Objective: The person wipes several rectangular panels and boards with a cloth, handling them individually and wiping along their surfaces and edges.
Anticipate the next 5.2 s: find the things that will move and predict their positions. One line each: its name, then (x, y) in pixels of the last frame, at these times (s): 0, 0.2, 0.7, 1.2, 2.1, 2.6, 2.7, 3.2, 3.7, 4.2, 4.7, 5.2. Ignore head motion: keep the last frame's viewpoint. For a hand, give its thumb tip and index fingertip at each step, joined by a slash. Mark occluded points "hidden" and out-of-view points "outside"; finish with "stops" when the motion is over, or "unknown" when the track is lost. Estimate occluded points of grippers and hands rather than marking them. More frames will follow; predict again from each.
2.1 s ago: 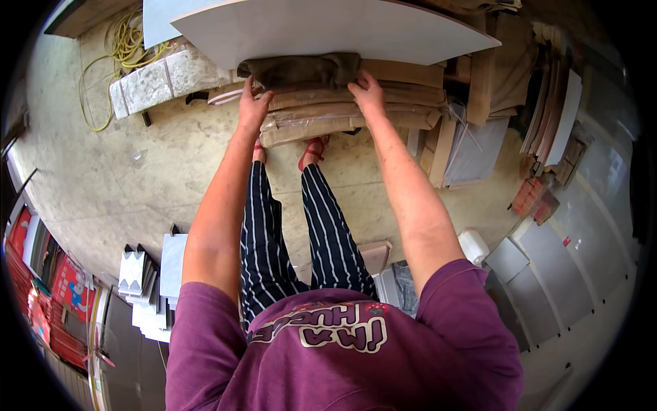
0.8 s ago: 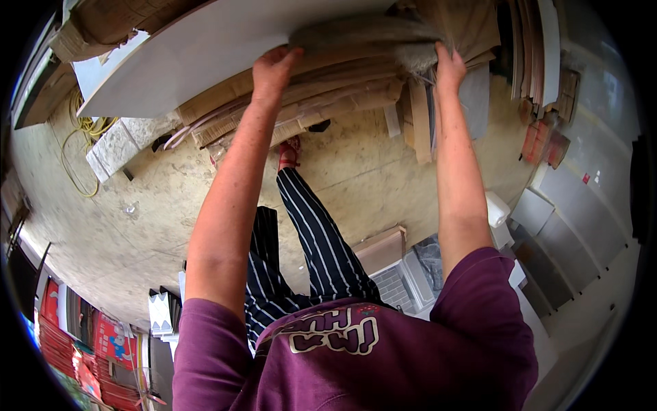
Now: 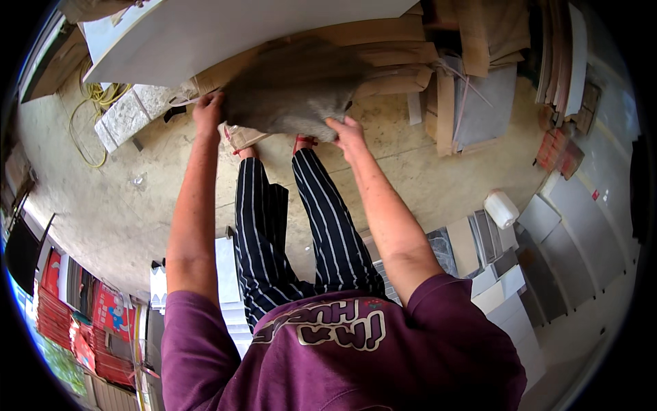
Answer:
grey-brown cloth: (287, 90) (245, 108) (201, 143) (382, 78) (298, 91) outside outside (189, 44) (326, 46) (315, 157) (320, 271) (366, 341)
left hand: (221, 93)/(220, 95) (177, 122)/(178, 121) (143, 97)/(147, 91) (373, 21)/(369, 18) (228, 89)/(231, 88) (172, 32)/(174, 22) (161, 39)/(164, 28) (108, 103)/(113, 93) (272, 75)/(274, 71) (322, 189)/(321, 181) (335, 289)/(334, 273) (361, 361)/(361, 335)
right hand: (328, 120)/(329, 116) (282, 139)/(284, 136) (246, 169)/(244, 168) (419, 102)/(417, 101) (341, 125)/(339, 123) outside outside outside (384, 42)/(382, 38) (336, 176)/(338, 164) (347, 304)/(358, 273) (372, 349)/(379, 317)

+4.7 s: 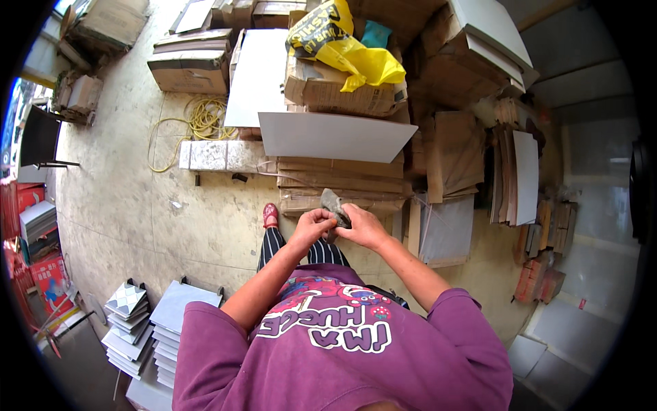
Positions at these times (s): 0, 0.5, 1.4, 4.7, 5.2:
grey-brown cloth: (333, 204) (346, 224) (308, 286) (402, 255) (401, 256)
left hand: (334, 220)/(335, 218) (342, 237)/(344, 228) (308, 302)/(299, 282) unknown
right hand: (337, 230)/(346, 212) (347, 241)/(353, 220) (309, 291)/(310, 279) (414, 254)/(416, 248) (414, 255)/(415, 249)

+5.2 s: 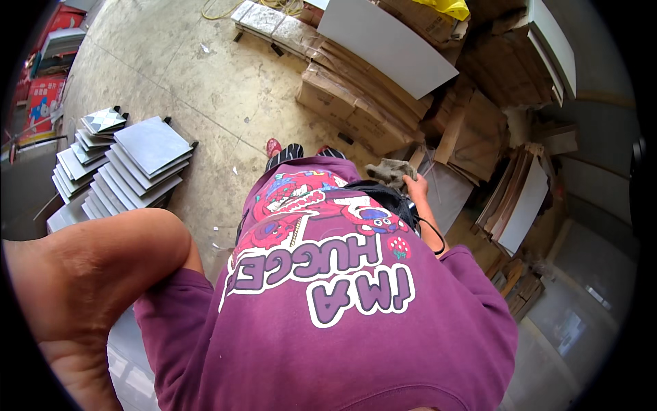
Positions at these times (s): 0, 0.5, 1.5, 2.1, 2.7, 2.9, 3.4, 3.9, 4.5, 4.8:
grey-brown cloth: (391, 172) (389, 170) (355, 116) (345, 91) (351, 108) (364, 114) (371, 115) (355, 83) (325, 52) (348, 68)
right hand: (405, 176)/(408, 174) (402, 173)/(405, 171) (358, 121)/(358, 117) (361, 105)/(359, 106) (357, 128)/(361, 125) (366, 132)/(369, 129) (379, 128)/(380, 127) (391, 88)/(391, 89) (370, 45)/(369, 44) (389, 67)/(388, 68)

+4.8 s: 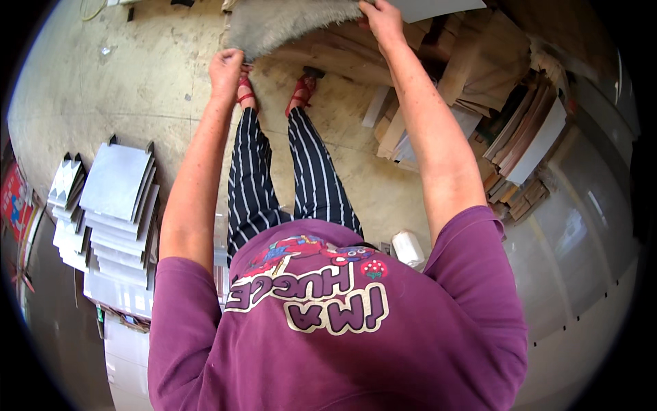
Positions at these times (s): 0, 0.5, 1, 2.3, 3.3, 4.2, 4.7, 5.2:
grey-brown cloth: (287, 21) (411, 73) (341, 27) (406, 76) (275, 85) (277, 136) (230, 163) (186, 205)
left hand: (242, 49)/(240, 51) (379, 90)/(375, 89) (309, 50)/(311, 53) (363, 82)/(360, 84) (235, 90)/(236, 88) (293, 160)/(287, 156) (259, 190)/(256, 184) (230, 225)/(218, 213)
right hand: (364, 1)/(361, 1) (463, 78)/(462, 78) (381, 6)/(379, 7) (457, 66)/(457, 64) (321, 57)/(317, 49) (300, 158)/(297, 142) (261, 219)/(248, 191) (230, 231)/(204, 220)

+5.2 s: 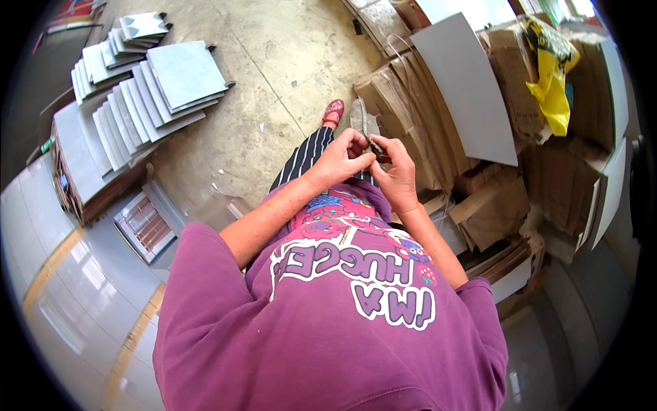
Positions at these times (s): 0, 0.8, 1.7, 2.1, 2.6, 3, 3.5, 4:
grey-brown cloth: (362, 123) (298, 154) (188, 198) (181, 194) (147, 148) (147, 143) (123, 130) (116, 131)
left hand: (371, 157)/(365, 147) (310, 161)/(302, 149) (194, 198)/(194, 191) (182, 193)/(182, 190) (153, 156)/(153, 151) (149, 146)/(149, 142) (127, 136)/(126, 131) (113, 141)/(113, 137)
right hand: (373, 159)/(375, 138) (312, 171)/(301, 156) (198, 208)/(183, 196) (183, 199)/(175, 188) (150, 155)/(148, 148) (143, 143)/(147, 136) (116, 135)/(121, 129) (115, 115)/(115, 111)

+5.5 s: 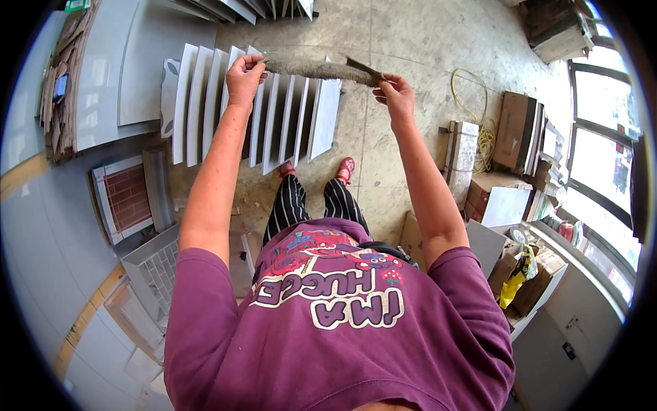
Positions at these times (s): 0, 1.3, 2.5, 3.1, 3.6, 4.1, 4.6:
grey-brown cloth: (320, 70) (284, 173) (284, 144) (279, 194) (248, 70) (237, 111) (252, 168)
left hand: (263, 64)/(262, 60) (241, 187)/(240, 183) (241, 171)/(241, 168) (240, 189)/(240, 185) (193, 81)/(193, 76) (201, 139)/(200, 136) (227, 202)/(226, 199)
right hand: (382, 84)/(383, 78) (334, 181)/(330, 178) (328, 167)/(325, 165) (332, 194)/(328, 192) (311, 82)/(310, 76) (282, 136)/(279, 131) (305, 193)/(301, 190)

